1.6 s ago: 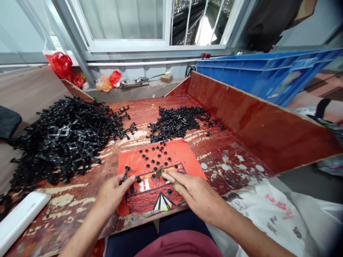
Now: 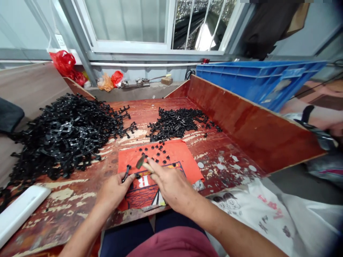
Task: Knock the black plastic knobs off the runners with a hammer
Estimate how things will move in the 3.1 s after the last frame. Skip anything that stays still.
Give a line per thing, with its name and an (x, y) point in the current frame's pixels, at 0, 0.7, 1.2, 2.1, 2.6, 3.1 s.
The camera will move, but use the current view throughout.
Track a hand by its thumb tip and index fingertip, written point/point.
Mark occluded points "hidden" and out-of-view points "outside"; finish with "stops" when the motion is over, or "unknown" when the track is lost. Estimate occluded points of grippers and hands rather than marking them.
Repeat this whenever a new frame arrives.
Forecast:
green-headed hammer with wooden handle: (154, 172) (153, 177) (173, 164) (215, 178) stops
black plastic runner with knobs: (128, 178) (128, 177) (132, 175) (140, 147) (144, 132) (124, 182)
left hand: (135, 173)/(133, 182) (134, 174)/(131, 183) (135, 173)/(131, 179) (154, 128)/(157, 125) (147, 131)/(146, 133) (136, 184)/(137, 179)
right hand: (154, 174)/(146, 159) (153, 178)/(145, 164) (171, 167)/(163, 153) (205, 165)/(203, 155) (204, 165)/(202, 156) (202, 165)/(202, 158)

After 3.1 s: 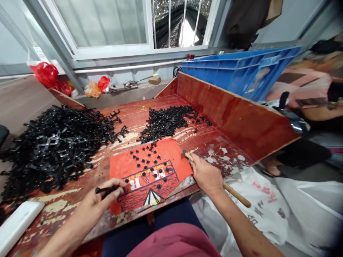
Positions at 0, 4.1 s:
green-headed hammer with wooden handle: (206, 172) outside
black plastic runner with knobs: (111, 189) outside
left hand: (122, 189)/(125, 184) outside
right hand: (192, 162)/(191, 155) outside

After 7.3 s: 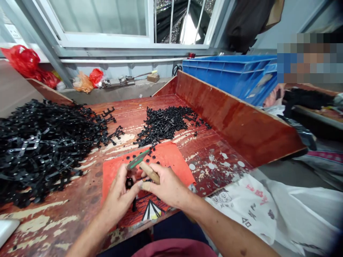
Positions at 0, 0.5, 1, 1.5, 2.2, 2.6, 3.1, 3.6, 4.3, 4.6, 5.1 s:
green-headed hammer with wooden handle: (152, 173) (162, 184) (154, 204) (181, 190) (161, 187) (162, 177) (158, 179) (161, 180) (168, 193) (184, 184) (176, 178)
black plastic runner with knobs: (130, 186) (136, 184) (130, 205) (134, 194) (134, 197) (132, 197) (133, 198) (145, 206) (140, 203) (134, 187) (137, 186)
left hand: (141, 178)/(139, 166) (135, 186)/(139, 182) (133, 183)/(135, 192) (140, 179)/(134, 191) (140, 176)/(137, 191) (139, 177)/(136, 191) (137, 177)/(136, 190) (151, 193)/(144, 200) (141, 185)/(145, 194) (135, 174)/(131, 187) (140, 171)/(138, 184)
right hand: (142, 184)/(142, 177) (148, 193)/(151, 189) (149, 212)/(143, 203) (176, 195)/(169, 189) (160, 190)/(149, 176) (161, 184)/(150, 169) (160, 181)/(149, 165) (156, 188)/(154, 187) (159, 201)/(157, 197) (181, 184)/(173, 173) (175, 179)/(165, 168)

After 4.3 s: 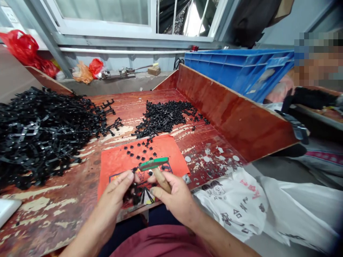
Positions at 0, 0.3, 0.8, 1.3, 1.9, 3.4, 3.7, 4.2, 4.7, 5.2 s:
green-headed hammer with wooden handle: (162, 180) (178, 173) (170, 167) (165, 164) (161, 170) (162, 165) (158, 161) (163, 158) (165, 164) (168, 163)
black plastic runner with knobs: (135, 188) (130, 175) (134, 175) hidden hidden hidden (134, 173) (125, 178) (134, 174) (134, 175)
left hand: (136, 172)/(140, 181) (132, 163)/(127, 175) (137, 161)/(135, 172) (138, 161)/(135, 174) (136, 161)/(136, 171) (135, 161)/(135, 172) (135, 160)/(134, 172) (129, 161)/(124, 174) (137, 160)/(134, 172) (137, 160)/(134, 173)
right hand: (153, 186)/(152, 183) (175, 172)/(168, 163) (169, 168)/(160, 157) (162, 164)/(153, 155) (153, 167)/(144, 153) (152, 165)/(144, 152) (153, 162)/(145, 148) (160, 162)/(155, 158) (164, 166)/(155, 156) (168, 164)/(159, 157)

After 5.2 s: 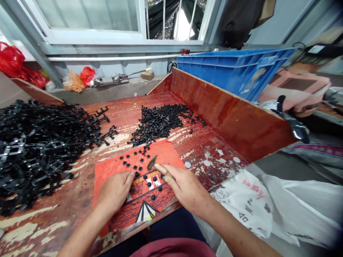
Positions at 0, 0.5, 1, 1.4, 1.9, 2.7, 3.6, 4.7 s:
green-headed hammer with wooden handle: (167, 173) (167, 178) (169, 179) (158, 176) (157, 177) (154, 180) (143, 180) (162, 177)
black plastic runner with knobs: (131, 188) (132, 188) (132, 187) hidden hidden hidden (69, 233) (110, 165)
left hand: (133, 172)/(131, 185) (134, 171)/(132, 185) (134, 172)/(132, 185) (134, 172)/(133, 185) (133, 172)/(132, 186) (132, 174)/(131, 187) (87, 206)/(77, 231) (113, 153)/(112, 165)
right hand: (167, 175)/(156, 167) (162, 177)/(152, 167) (164, 178)/(155, 168) (154, 179)/(143, 165) (153, 178)/(144, 166) (151, 179)/(142, 164) (130, 180)/(133, 181) (162, 177)/(151, 168)

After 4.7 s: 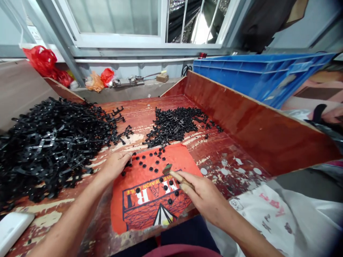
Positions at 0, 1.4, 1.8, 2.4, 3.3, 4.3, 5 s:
green-headed hammer with wooden handle: (183, 181) (152, 147) (156, 155) (179, 176) (179, 223) (156, 196) (156, 186)
black plastic runner with knobs: (128, 163) hidden hidden hidden (132, 195) (129, 194) (128, 196)
right hand: (182, 182)/(170, 171) (148, 154)/(139, 147) (148, 154)/(140, 146) (178, 180)/(168, 166) (170, 223)/(158, 208) (155, 199)/(142, 183) (154, 191)/(143, 175)

